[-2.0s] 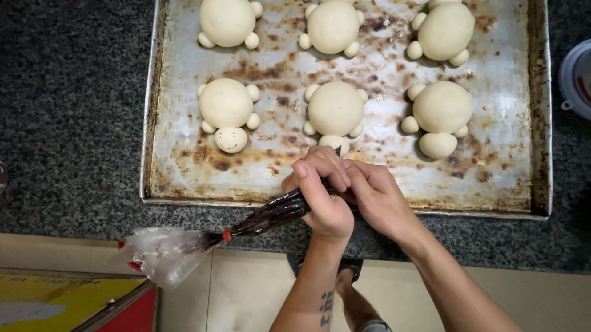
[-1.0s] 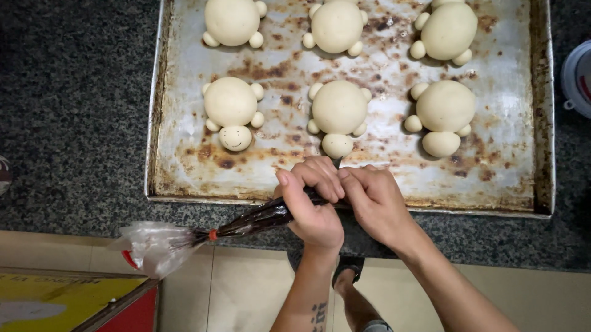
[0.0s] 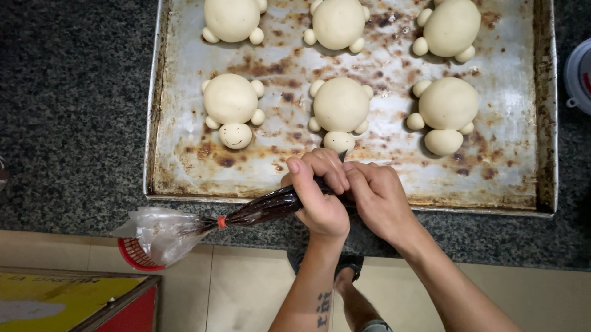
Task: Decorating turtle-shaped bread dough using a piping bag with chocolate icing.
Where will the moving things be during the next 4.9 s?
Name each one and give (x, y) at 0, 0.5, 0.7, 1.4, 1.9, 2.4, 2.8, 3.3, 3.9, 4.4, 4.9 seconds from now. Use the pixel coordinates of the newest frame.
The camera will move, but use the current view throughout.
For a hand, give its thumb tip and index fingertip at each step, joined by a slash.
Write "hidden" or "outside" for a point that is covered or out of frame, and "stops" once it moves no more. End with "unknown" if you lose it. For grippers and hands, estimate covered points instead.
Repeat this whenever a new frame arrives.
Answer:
piping bag of chocolate icing: (262, 208) (261, 210) (260, 212) (254, 213) (251, 217) (252, 207) (249, 211) (251, 195) (254, 190) (254, 189) (255, 197)
left hand: (290, 162)/(328, 186) (287, 164)/(324, 187) (285, 164)/(323, 188) (276, 166)/(317, 186) (274, 170)/(316, 189) (278, 161)/(317, 182) (272, 162)/(315, 180) (270, 154)/(311, 173) (277, 146)/(316, 170) (274, 145)/(315, 168) (279, 152)/(319, 175)
right hand: (348, 167)/(346, 181) (343, 168)/(342, 184) (341, 167)/(339, 184) (333, 165)/(336, 183) (334, 168)/(335, 186) (334, 165)/(333, 181) (332, 163)/(330, 179) (334, 166)/(321, 174) (334, 164)/(320, 173) (333, 163)/(320, 169) (341, 165)/(330, 177)

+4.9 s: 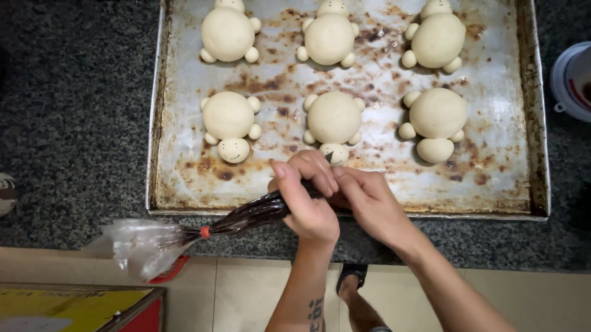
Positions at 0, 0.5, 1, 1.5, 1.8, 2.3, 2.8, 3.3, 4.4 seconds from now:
piping bag of chocolate icing: (251, 213) (269, 202) (270, 200) (272, 201) (266, 220) (328, 237) (427, 221) (431, 214) (445, 233)
left hand: (274, 167)/(315, 188) (305, 154)/(330, 179) (307, 150)/(331, 177) (308, 150)/(334, 179) (300, 164)/(332, 191) (345, 189)/(391, 209) (455, 166)/(480, 185) (458, 161)/(475, 181) (464, 179)/(483, 188)
right hand: (339, 175)/(329, 187) (343, 173)/(327, 176) (341, 172)/(329, 175) (342, 172)/(327, 173) (343, 175)/(332, 182) (416, 184)/(395, 183) (443, 170)/(423, 175) (444, 174)/(426, 174) (456, 163)/(432, 169)

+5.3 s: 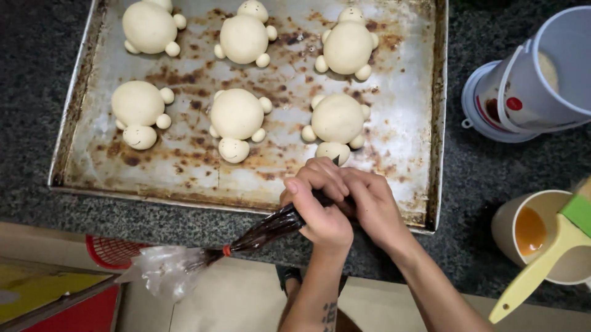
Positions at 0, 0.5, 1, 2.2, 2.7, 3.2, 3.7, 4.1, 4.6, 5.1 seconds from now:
piping bag of chocolate icing: (268, 229) (263, 219) (261, 217) (254, 213) (258, 211) (257, 211) (256, 214) (254, 217) (249, 218) (249, 205)
left hand: (291, 181)/(329, 197) (288, 174)/(324, 192) (288, 173)/(323, 192) (279, 176)/(317, 198) (285, 173)/(321, 199) (285, 170)/(319, 197) (280, 173)/(315, 198) (280, 174)/(316, 196) (273, 175)/(311, 196) (270, 168)/(312, 188)
right hand: (347, 177)/(331, 182) (346, 177)/(331, 183) (343, 177)/(329, 185) (342, 185)/(336, 194) (345, 186)/(334, 191) (343, 186)/(331, 192) (339, 185)/(334, 196) (337, 185)/(329, 192) (335, 183)/(327, 188) (337, 182)/(325, 187)

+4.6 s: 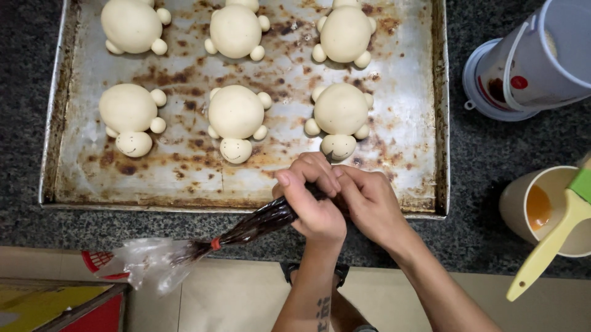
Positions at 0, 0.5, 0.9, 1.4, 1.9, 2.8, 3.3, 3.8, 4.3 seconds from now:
piping bag of chocolate icing: (260, 222) (258, 208) (261, 203) (263, 202) (259, 211) (275, 196) (275, 196) (257, 220) (166, 254)
left hand: (282, 174)/(321, 192) (277, 167)/(321, 184) (286, 158)/(324, 181) (289, 157)/(324, 181) (284, 165)/(324, 186) (309, 150)/(334, 179) (310, 149)/(335, 178) (284, 170)/(322, 188) (63, 217)/(151, 258)
right hand: (340, 175)/(331, 181) (341, 175)/(329, 180) (341, 173)/(328, 179) (341, 172)/(324, 174) (341, 174)/(332, 184) (345, 172)/(329, 174) (345, 170)/(330, 173) (344, 175)/(335, 183) (340, 162)/(331, 162)

